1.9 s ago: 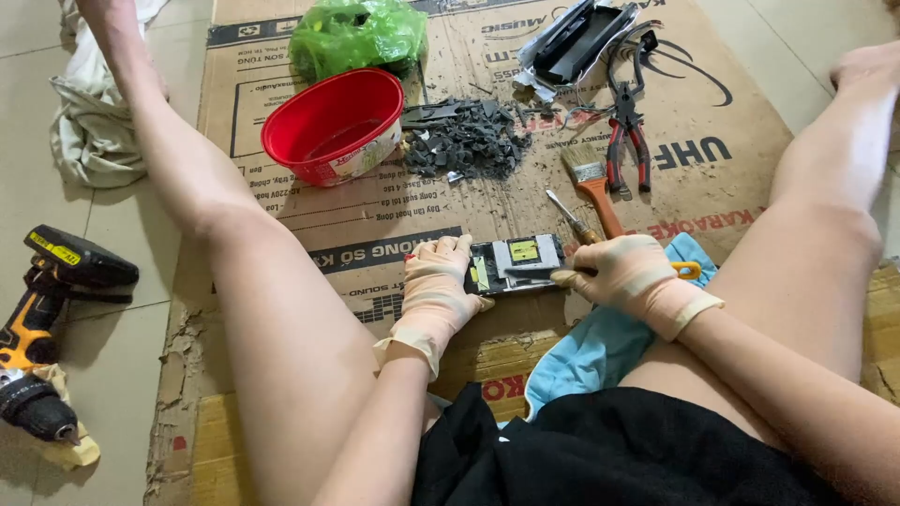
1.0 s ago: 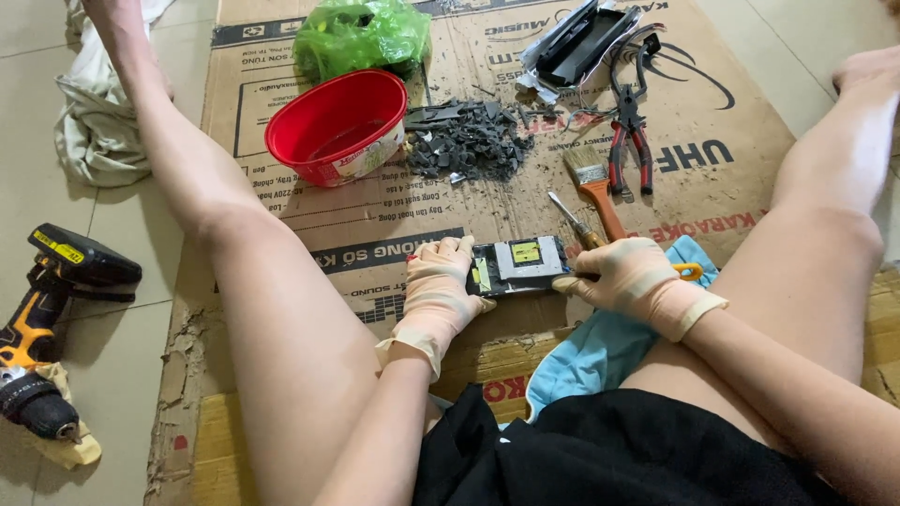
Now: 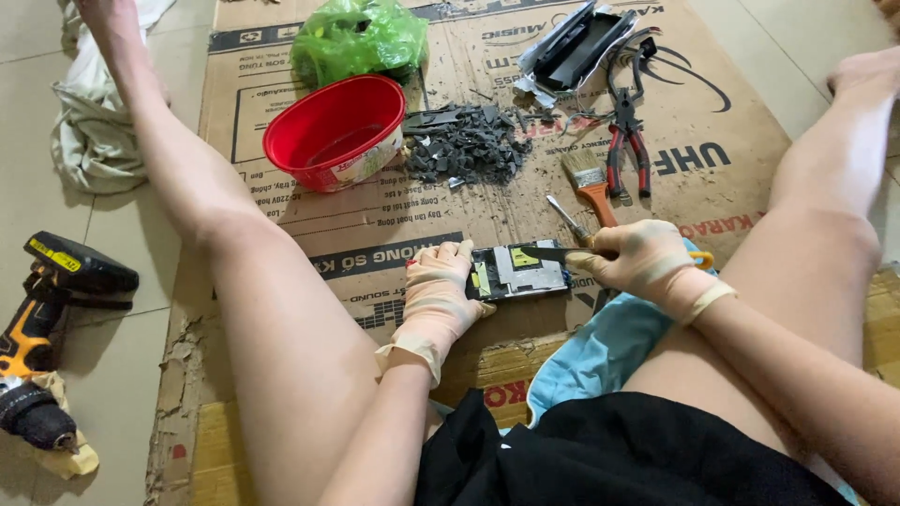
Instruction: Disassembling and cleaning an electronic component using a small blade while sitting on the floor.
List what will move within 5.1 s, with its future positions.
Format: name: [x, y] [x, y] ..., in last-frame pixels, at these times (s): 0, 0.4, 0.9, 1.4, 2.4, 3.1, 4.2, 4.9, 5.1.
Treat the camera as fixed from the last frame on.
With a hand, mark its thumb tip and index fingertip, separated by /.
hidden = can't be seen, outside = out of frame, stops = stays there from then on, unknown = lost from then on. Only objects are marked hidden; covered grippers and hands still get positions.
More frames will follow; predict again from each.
electronic circuit board module: [495, 274] [494, 272] [495, 274] [494, 272] [493, 275] [494, 275] [487, 254] stops
left hand: [487, 313]/[467, 243] [486, 311]/[468, 241] [488, 311]/[468, 242] [485, 312]/[467, 243] [486, 314]/[468, 244] [485, 313]/[466, 245] [484, 289]/[450, 230] stops
right hand: [583, 263]/[594, 254] [576, 282]/[586, 269] [583, 272]/[600, 266] [583, 279]/[596, 271] [588, 268]/[598, 263] [578, 259]/[597, 255] [570, 238]/[583, 238] stops

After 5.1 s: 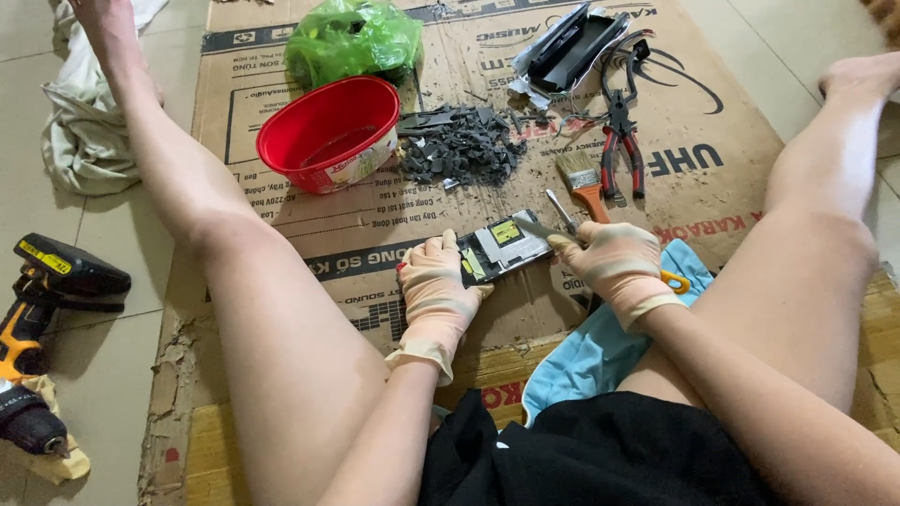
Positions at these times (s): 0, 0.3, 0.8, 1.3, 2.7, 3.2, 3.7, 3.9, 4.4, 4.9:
yellow-handled utility knife: [599, 253] [598, 251] [594, 251] [606, 246] [583, 260] [575, 261] [566, 250] [562, 251] [545, 239] [603, 235]
right hand: [561, 245]/[571, 242] [561, 241]/[575, 240] [557, 244]/[569, 241] [565, 234]/[586, 234] [576, 258]/[564, 245] [576, 256]/[572, 256] [557, 233]/[570, 240] [566, 247]/[562, 246] [529, 240]/[533, 240] [582, 229]/[586, 228]

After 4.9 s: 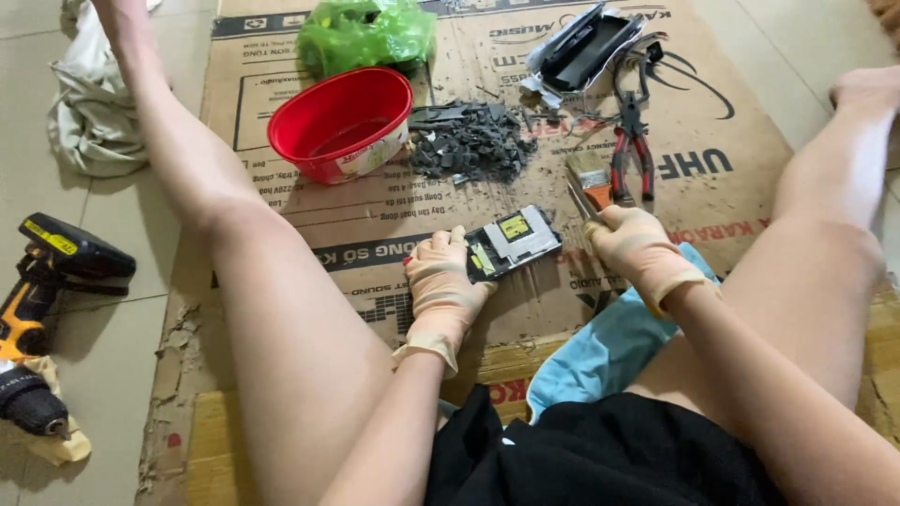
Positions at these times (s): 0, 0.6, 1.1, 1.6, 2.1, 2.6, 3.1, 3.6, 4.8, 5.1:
yellow-handled utility knife: [607, 233] [585, 280] [598, 272] [609, 271] [623, 257] [626, 255] [631, 254] [615, 263] [694, 228] [691, 244]
left hand: [488, 288]/[456, 229] [487, 288]/[456, 228] [489, 287]/[456, 226] [485, 287]/[455, 226] [489, 288]/[456, 226] [489, 288]/[457, 227] [491, 288]/[457, 226] [488, 288]/[458, 226] [532, 247]/[507, 198] [464, 240]/[438, 218]
right hand: [587, 227]/[590, 225] [559, 273]/[560, 279] [570, 265]/[575, 260] [582, 259]/[585, 265] [588, 253]/[593, 253] [598, 257]/[597, 268] [593, 256]/[599, 271] [575, 263]/[583, 268] [646, 200]/[666, 205] [609, 210]/[625, 218]

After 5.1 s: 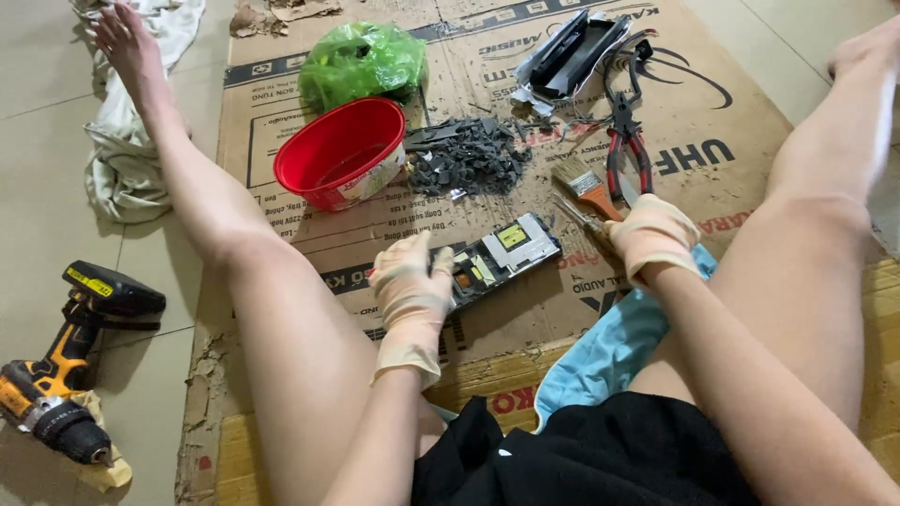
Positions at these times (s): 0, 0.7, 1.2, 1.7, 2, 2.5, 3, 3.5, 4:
yellow-handled utility knife: [651, 239] [629, 243] stops
orange-handled paintbrush: [598, 198] [589, 201] [526, 230] [564, 197] [566, 201] [594, 229] [527, 230] [523, 218] [581, 178]
left hand: [452, 252]/[427, 234] [438, 258]/[426, 250] [430, 257]/[424, 252] stops
right hand: [595, 211]/[614, 217] [589, 233]/[608, 232] [579, 209]/[580, 211] [597, 196]/[602, 193] [619, 192]/[620, 192] [643, 201]/[642, 200] [566, 206]/[569, 191] [516, 212]/[516, 203] [571, 176]/[568, 165]

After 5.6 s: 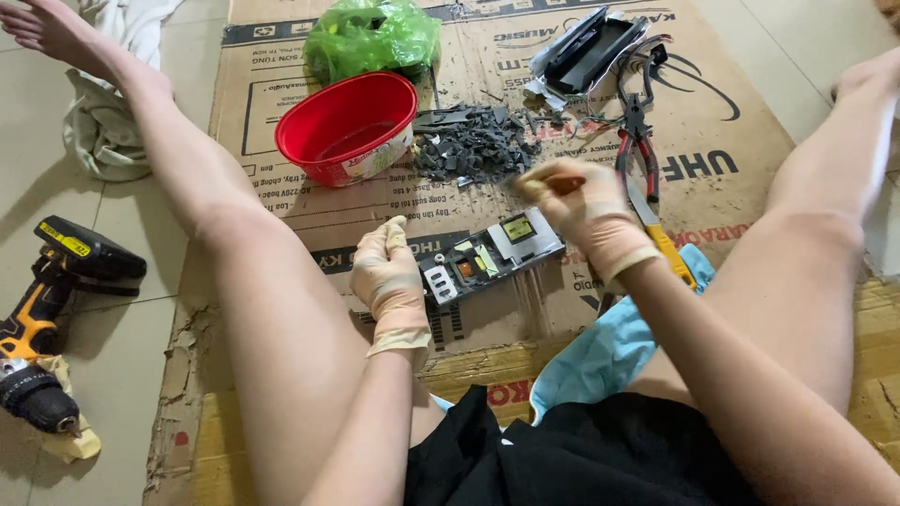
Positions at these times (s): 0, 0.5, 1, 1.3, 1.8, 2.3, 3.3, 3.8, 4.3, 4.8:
orange-handled paintbrush: [550, 184] [631, 230] [655, 236] [633, 231] stops
wooden-handled flat screwdriver: [594, 245] [594, 245] [594, 245] [588, 242] [564, 251] [518, 239] [524, 246] [510, 278] [517, 268] [517, 247]
left hand: [398, 227]/[401, 219] [443, 252]/[455, 236] [421, 255]/[434, 235] [428, 251]/[437, 237] [432, 251]/[428, 241] [496, 282]/[458, 238] [490, 287]/[456, 248] stops
right hand: [518, 187]/[522, 188] [646, 241]/[608, 227] [650, 244]/[647, 243] [577, 254]/[611, 254] [568, 255]/[569, 246] [521, 241]/[524, 239] [527, 258]/[525, 249] [508, 293]/[525, 291] [514, 265]/[524, 270] [520, 249]/[522, 247]

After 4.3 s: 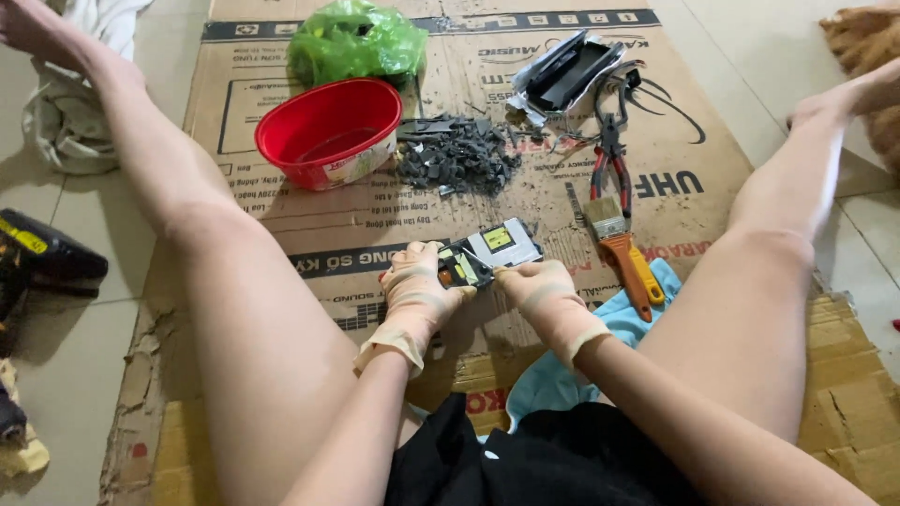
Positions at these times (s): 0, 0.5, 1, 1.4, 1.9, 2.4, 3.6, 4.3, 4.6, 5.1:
wooden-handled flat screwdriver: [499, 277] [502, 255] [482, 248] [486, 246] [483, 257] [476, 280] [473, 223] [480, 233] [484, 249] [473, 279]
right hand: [494, 274]/[503, 279] [502, 258]/[504, 256] [486, 248]/[506, 251] [491, 246]/[511, 249] [490, 261]/[497, 264] [487, 296]/[496, 289] [489, 218]/[492, 210] [486, 229]/[499, 236] [487, 258]/[498, 264] [478, 287]/[485, 288]

